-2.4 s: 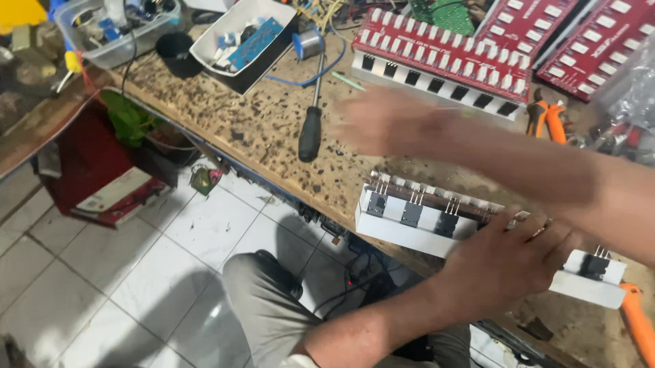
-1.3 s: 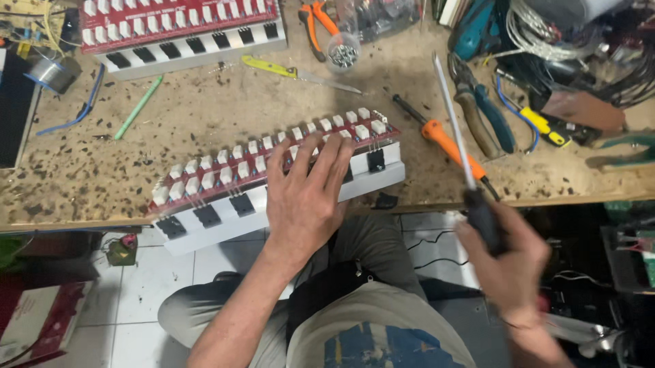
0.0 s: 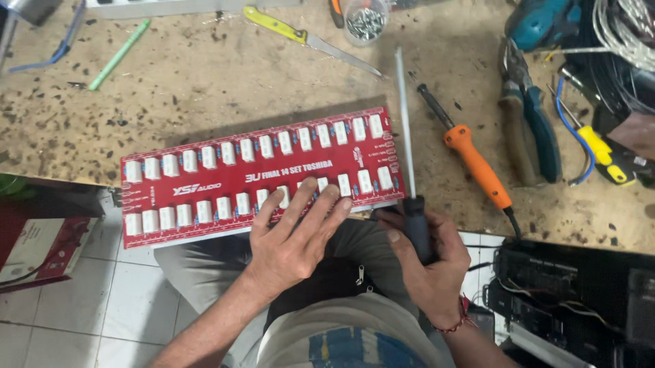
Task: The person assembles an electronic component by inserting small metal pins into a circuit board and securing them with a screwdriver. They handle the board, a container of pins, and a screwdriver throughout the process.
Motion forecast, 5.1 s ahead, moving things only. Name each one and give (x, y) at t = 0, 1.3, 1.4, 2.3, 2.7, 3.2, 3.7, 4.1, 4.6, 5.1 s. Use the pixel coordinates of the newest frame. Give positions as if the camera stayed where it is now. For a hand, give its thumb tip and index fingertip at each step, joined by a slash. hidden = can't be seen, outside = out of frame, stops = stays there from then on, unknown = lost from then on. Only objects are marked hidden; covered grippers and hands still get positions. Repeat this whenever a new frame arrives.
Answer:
red circuit board on aluminum heatsink: (261, 177) (270, 182) (269, 179) (264, 183) (264, 182) (266, 181) (266, 190) (266, 190) (277, 180) (276, 180)
long black-handled screwdriver: (410, 174) (407, 290) (405, 289) (408, 294) (404, 299) (403, 299) (413, 298) (411, 293) (414, 294) (408, 300)
left hand: (329, 220)/(348, 199) (370, 178)/(398, 148) (372, 183)/(397, 148) (370, 206)/(392, 147) (372, 207)/(395, 149) (374, 197)/(396, 145) (341, 255)/(320, 194) (297, 87)/(291, 112) (318, 73)/(343, 129) (319, 72)/(335, 121)
right hand: (392, 234)/(410, 217) (414, 329)/(422, 307) (413, 329)/(421, 307) (410, 336)/(429, 321) (414, 348)/(420, 324) (402, 349)/(420, 336) (417, 336)/(439, 324) (416, 334)/(437, 317) (417, 330)/(434, 315) (431, 339)/(396, 337)

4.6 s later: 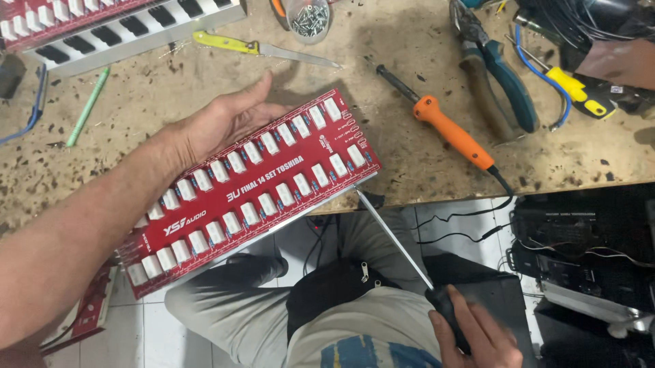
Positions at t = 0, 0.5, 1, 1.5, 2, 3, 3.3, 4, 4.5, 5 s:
red circuit board on aluminum heatsink: (251, 192) (249, 192) (248, 193) (232, 192) (271, 221) (291, 229) (281, 218) (245, 167) (252, 173) (247, 175)
long black-handled screwdriver: (420, 274) (417, 282) (421, 271) (408, 288) (423, 258) (372, 228) (371, 203) (302, 171) (310, 204) (425, 237)
left hand: (268, 79)/(313, 127) (265, 77)/(303, 121) (262, 54)/(327, 114) (282, 61)/(309, 74) (296, 129)/(313, 122) (301, 137)/(307, 116) (301, 123)/(308, 101) (291, 82)/(297, 76) (301, 99)/(314, 88) (338, 176)/(347, 108)
right hand: (432, 309)/(446, 291) (448, 316)/(414, 320) (437, 301)/(453, 288) (448, 322)/(438, 303) (453, 288)/(424, 295) (328, 272)/(337, 268) (301, 255)/(313, 262) (242, 225)/(257, 224) (267, 268)/(280, 258) (443, 289)/(441, 252)

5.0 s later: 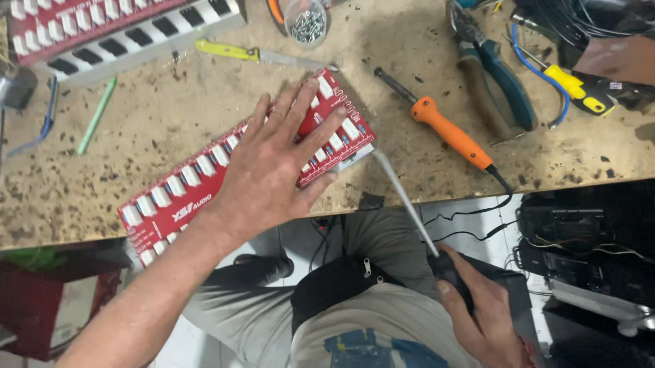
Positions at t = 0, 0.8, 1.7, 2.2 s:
red circuit board on aluminum heatsink: (248, 176) (260, 166) (229, 167) (195, 148)
long black-handled screwdriver: (424, 233) (467, 215) (402, 84) (350, 113)
left hand: (335, 175)/(342, 109) (171, 251)/(144, 242) (103, 262)/(121, 227) (98, 164)/(67, 144)
right hand: (442, 283)/(439, 248) (454, 269)/(474, 244) (374, 184)/(393, 139) (352, 186)/(384, 156)

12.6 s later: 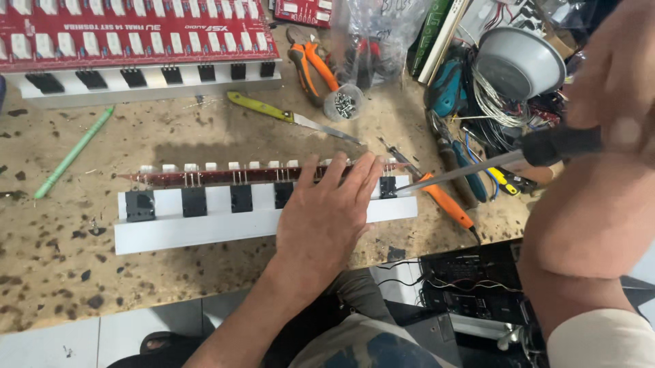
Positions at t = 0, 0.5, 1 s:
long black-handled screwdriver: (501, 160) (497, 170) (495, 175)

